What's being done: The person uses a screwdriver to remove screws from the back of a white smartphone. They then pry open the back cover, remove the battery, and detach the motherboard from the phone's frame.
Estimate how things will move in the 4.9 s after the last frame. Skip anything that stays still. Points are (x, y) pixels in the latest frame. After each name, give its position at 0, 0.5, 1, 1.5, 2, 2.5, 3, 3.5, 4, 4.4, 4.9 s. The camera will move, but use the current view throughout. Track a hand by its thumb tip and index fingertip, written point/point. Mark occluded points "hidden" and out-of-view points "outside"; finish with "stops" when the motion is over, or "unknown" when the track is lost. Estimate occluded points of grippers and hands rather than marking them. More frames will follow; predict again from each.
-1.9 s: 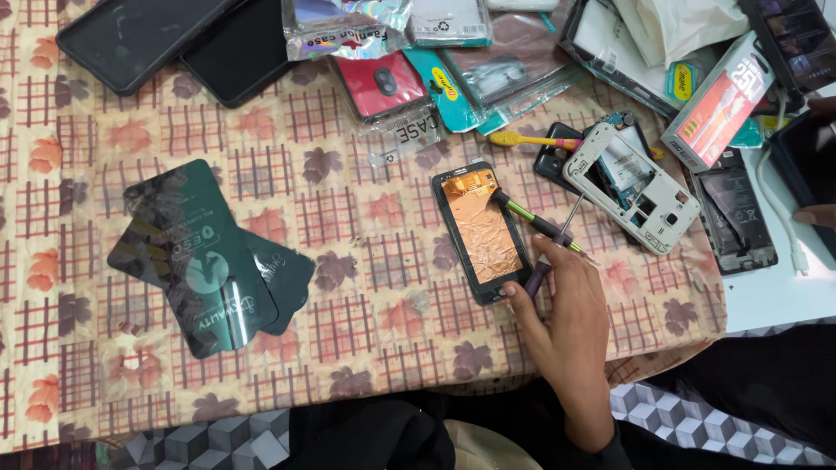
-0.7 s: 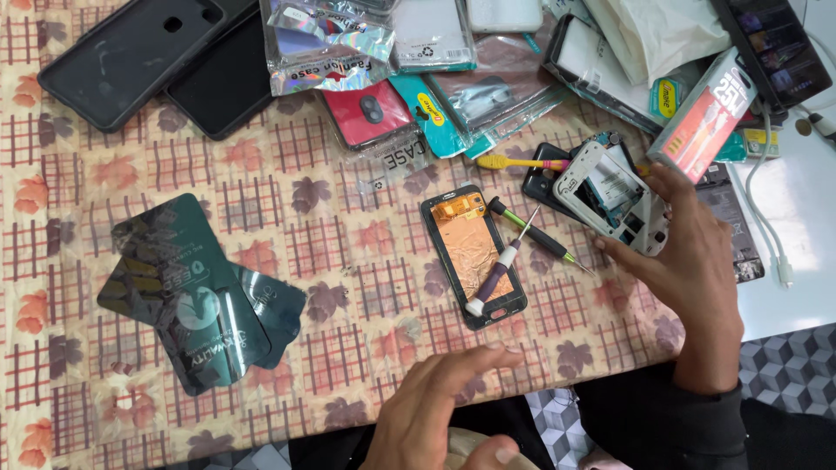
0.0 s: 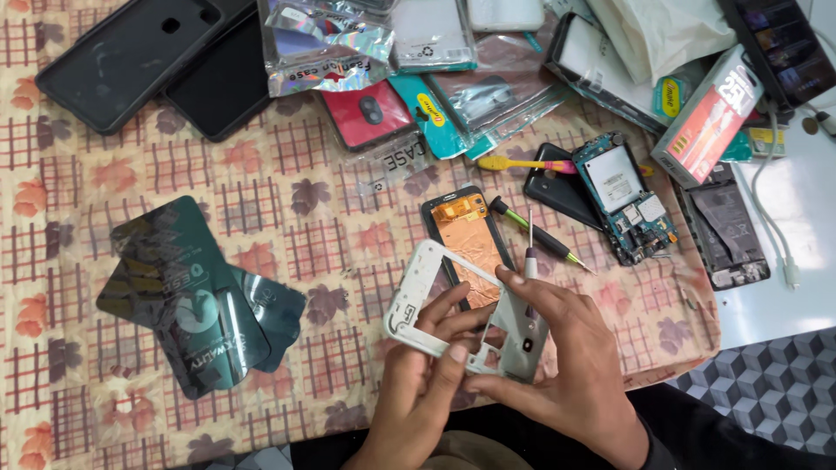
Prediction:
purple and white screwdriver: (530, 265) (530, 265) (530, 265) (530, 265) (537, 266) (592, 210) (585, 214) stops
white phone midframe: (464, 317) (348, 296) (300, 306) stops
black phone chassis with white label: (624, 197) (624, 199) (637, 200) (445, 308) (404, 298) (411, 302) (404, 303) (404, 302) (389, 287) (379, 287) (398, 309)
blue motherboard: (639, 225) (643, 229) (653, 236) (472, 339) (432, 323) (439, 327) (434, 324) (435, 321) (421, 307) (414, 309) (423, 346)
green and black screwdriver: (539, 235) (539, 235) (539, 235) (539, 235) (539, 235) (539, 235) (538, 230) (492, 272) (492, 272) (492, 272) (535, 229)
copper-backed phone display: (469, 245) (469, 245) (469, 245) (469, 245) (469, 245) (469, 245) (469, 245) (469, 245) (469, 245) (469, 266) (503, 225)
left hand: (462, 343)/(468, 294) (345, 320)/(344, 300) (276, 290)/(226, 252) (441, 328)/(455, 297) (388, 305)/(406, 284) (394, 311)/(403, 280) (392, 316)/(399, 286) (391, 316)/(398, 283) (376, 309)/(389, 274) (366, 311)/(379, 279) (383, 315)/(372, 271)
right hand: (486, 382)/(535, 284) (602, 241)/(671, 170) (607, 238)/(683, 173) (447, 374)/(505, 279) (553, 305)/(561, 277) (588, 244)/(592, 221) (548, 247)/(538, 225) (473, 354)/(472, 297) (426, 359)/(468, 298) (453, 348)/(492, 274) (509, 277)/(536, 226)

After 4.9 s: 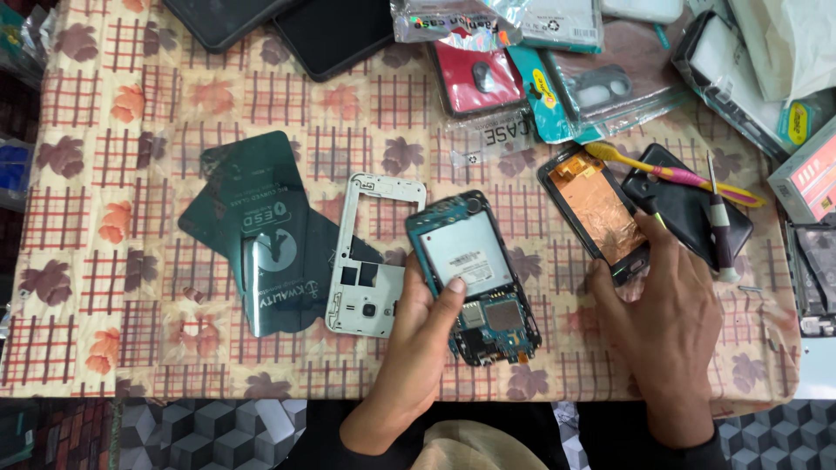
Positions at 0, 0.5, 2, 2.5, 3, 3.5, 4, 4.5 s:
black phone chassis with white label: (473, 278) (514, 283) (523, 277) stops
blue motherboard: (492, 320) (522, 324) (529, 308) (529, 306) stops
green and black screwdriver: (656, 222) (664, 254) stops
left hand: (461, 281)/(448, 235) (526, 310)/(495, 241) (508, 364)/(511, 303) (504, 349)/(510, 296) (504, 341)/(511, 295) (501, 344)/(510, 295) (501, 343)/(511, 303) (500, 341)/(515, 297)
right hand: (590, 268)/(635, 220) (541, 314)/(546, 278) (544, 359)/(542, 340) (549, 359)/(545, 332) (563, 355)/(548, 335) (570, 340)/(564, 331) (565, 347)/(552, 336) (565, 349)/(566, 324)

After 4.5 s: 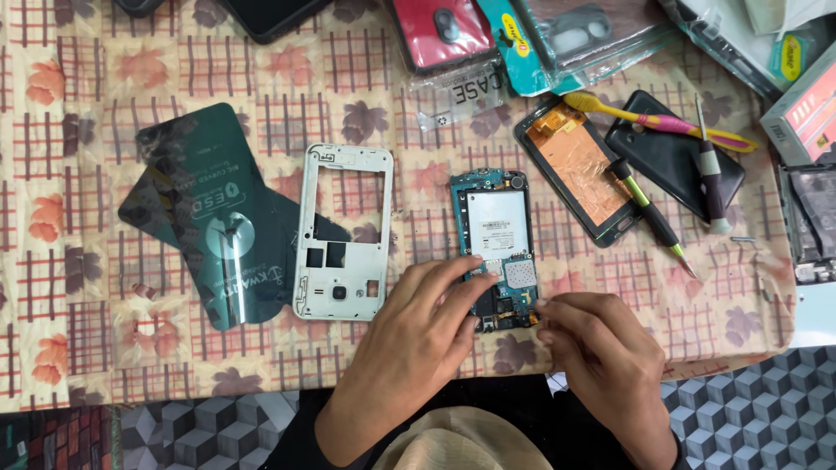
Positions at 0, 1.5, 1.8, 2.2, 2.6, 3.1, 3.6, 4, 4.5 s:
blue motherboard: (508, 278) (499, 251) (478, 267) (487, 253) (489, 249) (485, 254) (502, 259) stops
left hand: (474, 321)/(487, 274) (476, 305)/(479, 242) (473, 307)/(463, 249) (470, 309)/(484, 272) (477, 313)/(483, 278) (460, 300)/(471, 278) (481, 301)/(486, 290) (485, 307)/(486, 295) (477, 306)/(479, 284)
right hand: (544, 324)/(544, 298) (625, 303)/(628, 286) (540, 321)/(556, 291) (517, 327)/(549, 280) (516, 330)/(562, 268) (519, 330)/(552, 273) (527, 319)/(557, 271) (536, 321)/(548, 294) (528, 316)/(541, 296)

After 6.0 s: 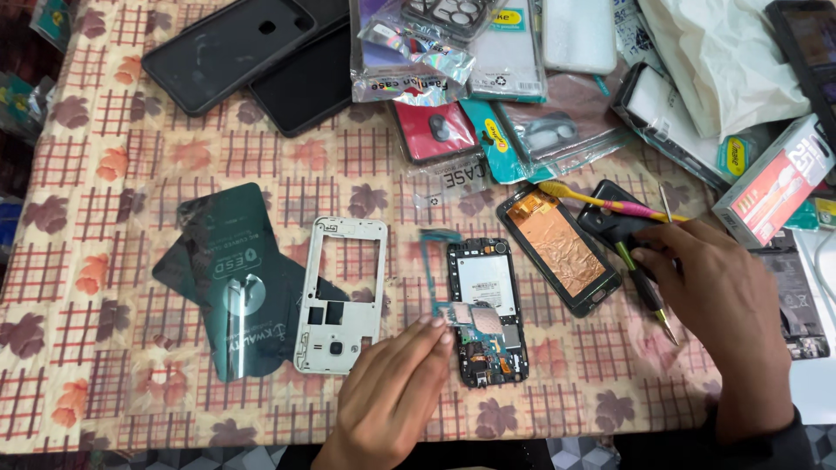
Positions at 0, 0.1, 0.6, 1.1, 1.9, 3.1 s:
blue motherboard: (475, 325) (473, 331) (348, 290) (317, 283) stops
yellow and pink toothbrush: (622, 208) (622, 208) (625, 205) (678, 166) (540, 263) (565, 280)
left hand: (447, 356)/(444, 337) (443, 365)/(439, 350) (300, 329)/(293, 327) (309, 341)/(316, 323) (504, 393)/(502, 383) (498, 397)/(502, 381)
right hand: (639, 252)/(647, 234) (647, 251)/(660, 230) (647, 223)/(648, 192) (667, 170)/(674, 160) (577, 259)/(544, 236) (596, 290)/(584, 282)

